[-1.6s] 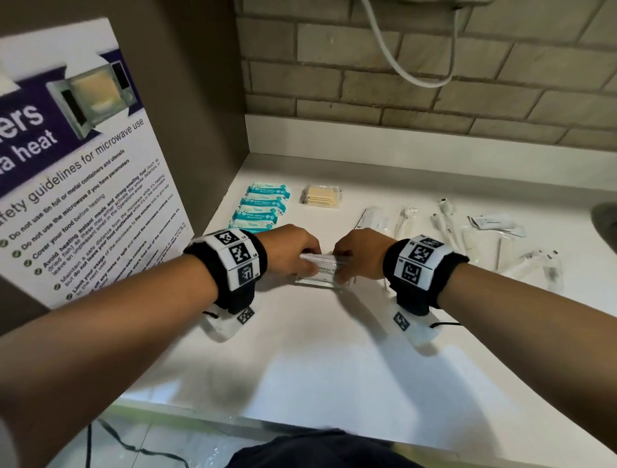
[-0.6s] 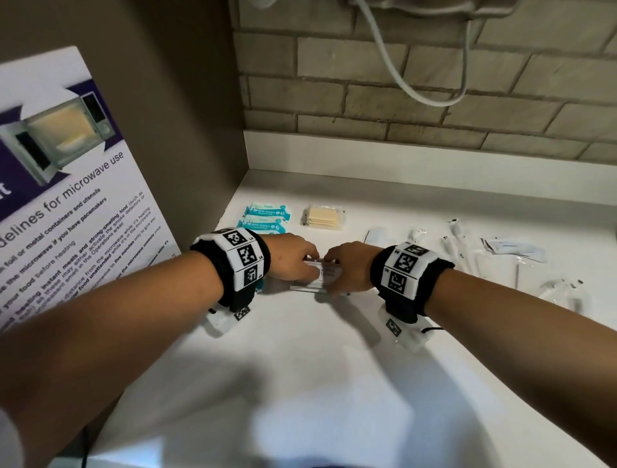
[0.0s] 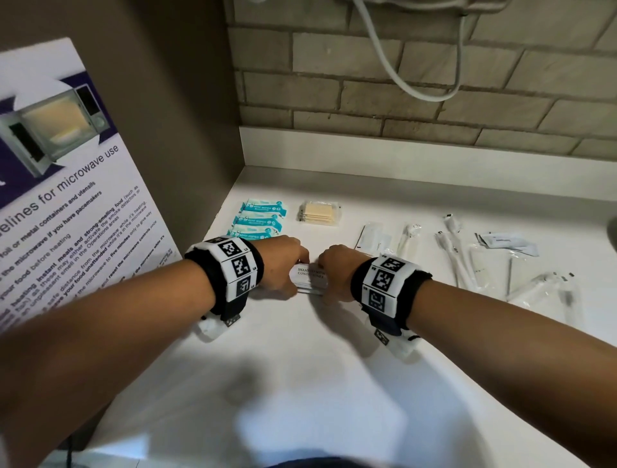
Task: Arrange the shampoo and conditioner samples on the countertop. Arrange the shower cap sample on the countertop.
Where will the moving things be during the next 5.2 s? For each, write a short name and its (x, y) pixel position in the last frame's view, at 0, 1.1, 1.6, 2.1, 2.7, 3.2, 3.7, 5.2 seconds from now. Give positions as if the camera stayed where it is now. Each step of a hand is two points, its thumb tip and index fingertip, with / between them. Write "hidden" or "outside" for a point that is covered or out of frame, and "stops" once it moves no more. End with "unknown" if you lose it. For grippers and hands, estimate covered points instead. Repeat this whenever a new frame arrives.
bunch of small white sachets: (372, 238) (369, 239) (375, 231) (391, 215) (467, 212) (544, 220) (519, 197) (447, 169)
left hand: (294, 290)/(302, 275) (370, 235)/(361, 226) (377, 244)/(365, 242) (377, 208)/(383, 207) (451, 217)/(461, 188) (566, 231)/(563, 213) (533, 189)/(540, 175) (454, 175)/(446, 161)
right hand: (319, 298)/(324, 281) (383, 234)/(388, 224) (374, 254)/(388, 241) (427, 202)/(429, 197) (516, 200)/(524, 192) (566, 205)/(576, 195) (537, 234)/(519, 227) (453, 176)/(476, 148)

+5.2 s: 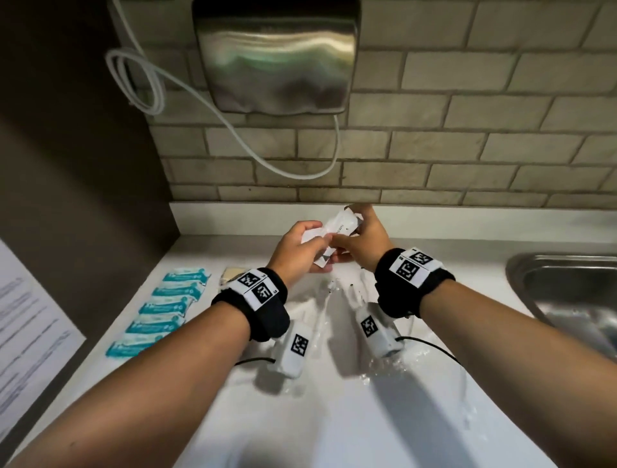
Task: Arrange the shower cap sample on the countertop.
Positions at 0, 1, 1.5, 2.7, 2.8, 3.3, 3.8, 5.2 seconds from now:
bunch of small white sachets: (332, 232) (237, 262) (250, 276) (233, 301) (233, 303) (233, 303) (230, 307) (226, 308)
left hand: (327, 239)/(324, 226) (223, 259)/(236, 248) (239, 273)/(253, 263) (217, 300)/(231, 300) (216, 303)/(232, 301) (221, 305)/(229, 301) (216, 306)/(224, 303) (214, 320)/(223, 298)
right hand: (328, 239)/(346, 214) (249, 283)/(259, 257) (270, 329)/(278, 323) (242, 311)/(247, 305) (241, 312)/(246, 303) (245, 316)/(246, 312) (250, 313)/(245, 302) (234, 324)/(239, 300)

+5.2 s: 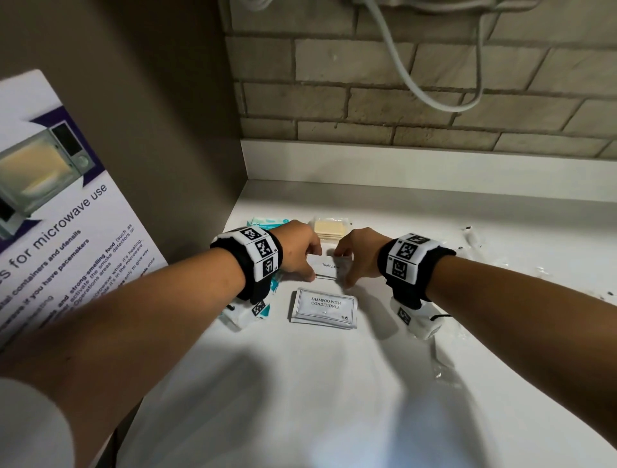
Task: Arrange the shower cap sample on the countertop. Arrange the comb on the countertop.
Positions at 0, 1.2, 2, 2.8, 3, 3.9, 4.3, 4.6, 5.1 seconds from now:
white comb in clear wrapper: hidden hidden hidden hidden hidden (497, 285) (497, 285) (497, 285) (484, 291)
left hand: (316, 279)/(318, 254) (314, 270)/(318, 252) (359, 254)/(356, 228) (458, 272)/(452, 231) (471, 262)/(452, 223) outside/(593, 285) outside/(603, 299) outside/(601, 300) (583, 286)/(556, 257)
right hand: (340, 285)/(336, 257) (339, 278)/(343, 264) (417, 249)/(414, 234) (489, 299)/(513, 298) (510, 299)/(514, 299) outside outside outside (591, 289)/(598, 267)

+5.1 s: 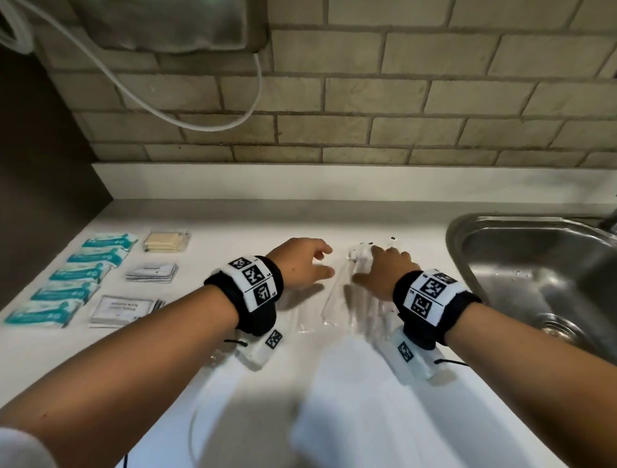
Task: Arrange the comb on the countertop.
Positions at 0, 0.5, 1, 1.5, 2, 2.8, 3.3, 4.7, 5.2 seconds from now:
white comb in clear wrapper: (223, 285) (221, 278) (205, 254) (199, 256) (199, 256) (199, 256) (195, 274) (190, 277) (181, 279)
white comb in clear wrapper: (239, 304) (235, 311) (218, 287) (223, 261) (223, 261) (223, 261) (221, 261) (216, 269) (208, 273)
white comb in clear wrapper: (287, 284) (280, 290) (236, 304) (245, 332) (248, 332) (246, 298) hidden hidden (235, 263)
white comb in clear wrapper: (306, 269) (300, 268) (247, 270) (263, 264) (278, 258) (257, 269) (263, 259) stops
white comb in clear wrapper: (337, 292) (337, 292) (337, 292) (337, 292) (288, 289) (293, 259) stops
toothbrush in clear wrapper: hidden (346, 269) (346, 269) (338, 259) (344, 249) (332, 261) stops
toothbrush in clear wrapper: (393, 247) (380, 270) stops
left hand: (336, 271)/(331, 249) (238, 318)/(241, 284) (227, 284)/(231, 258) (278, 311)/(273, 300) (290, 308)/(292, 285) (242, 303)/(254, 280) (202, 295)/(194, 288) (203, 291)/(199, 279) (188, 305)/(174, 294)
right hand: (355, 274)/(374, 255) (279, 311)/(285, 297) (237, 304)/(240, 305) (327, 290)/(329, 279) (322, 276)/(334, 268) (259, 312)/(257, 296) (213, 300)/(225, 291) (210, 293)/(218, 277) (206, 306)/(213, 297)

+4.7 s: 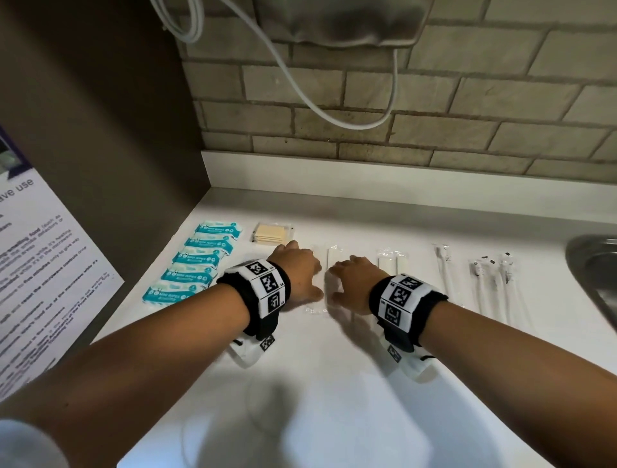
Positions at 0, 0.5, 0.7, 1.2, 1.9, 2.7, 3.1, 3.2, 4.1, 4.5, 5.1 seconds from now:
white comb in clear wrapper: (315, 275) (306, 276) (306, 275) (306, 274) (319, 257) stops
white comb in clear wrapper: (334, 268) (326, 272) (325, 271) (325, 272) (330, 254) stops
white comb in clear wrapper: hidden (356, 265) (356, 265) (356, 265) (352, 286) (350, 284) (351, 286) (351, 286) (356, 259) stops
white comb in clear wrapper: (387, 262) (387, 262) (387, 262) (387, 262) (376, 273) (374, 267) (376, 269) (377, 270) (378, 277) stops
left hand: (322, 289)/(312, 276) (308, 302)/(290, 288) (305, 303)/(286, 290) (309, 299)/(288, 287) (357, 315)/(345, 297) (351, 311)/(342, 295) (357, 310)/(351, 290) (358, 310)/(350, 290) (383, 314)/(374, 292) (384, 314)/(377, 289) (382, 311)/(374, 284)
right hand: (330, 293)/(331, 276) (327, 306)/(327, 296) (328, 309)/(326, 301) (331, 303)/(330, 287) (375, 307)/(375, 293) (376, 310)/(372, 292) (381, 312)/(376, 292) (381, 311)/(376, 293) (406, 320)/(394, 303) (400, 312)/(395, 301) (401, 311)/(396, 297)

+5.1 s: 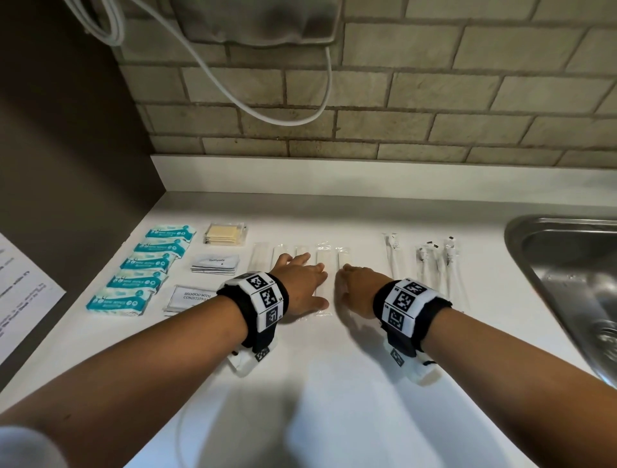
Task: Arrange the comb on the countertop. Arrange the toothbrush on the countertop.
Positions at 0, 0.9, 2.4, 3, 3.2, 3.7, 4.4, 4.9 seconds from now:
white comb in clear wrapper: (259, 258) (259, 258) (258, 273) (258, 275) (259, 267) stops
white comb in clear wrapper: (281, 251) (281, 246) (278, 270) (279, 270) (279, 261) stops
white comb in clear wrapper: (303, 252) (302, 278) (304, 255) stops
white comb in clear wrapper: (326, 270) (324, 270) (325, 254) stops
toothbrush in clear wrapper: (394, 257) (394, 257) (394, 257) (394, 257) (394, 257) (399, 272) (373, 277) (371, 277)
toothbrush in clear wrapper: (422, 265) (422, 265) (422, 265) (422, 265) (422, 265) (428, 265) (401, 272) (401, 277)
left hand: (329, 301)/(324, 276) (313, 294)/(308, 263) (256, 290)/(250, 272) (255, 294)/(249, 278) (263, 285)/(250, 275) (396, 280)/(402, 257) (379, 304)/(366, 290) (377, 303)/(368, 289)
right hand: (347, 299)/(344, 286) (325, 293)/(326, 269) (266, 297)/(276, 273) (270, 299)/(277, 281) (268, 293)/(275, 267) (422, 293)/(417, 267) (399, 294)/(398, 276) (407, 306)/(401, 288)

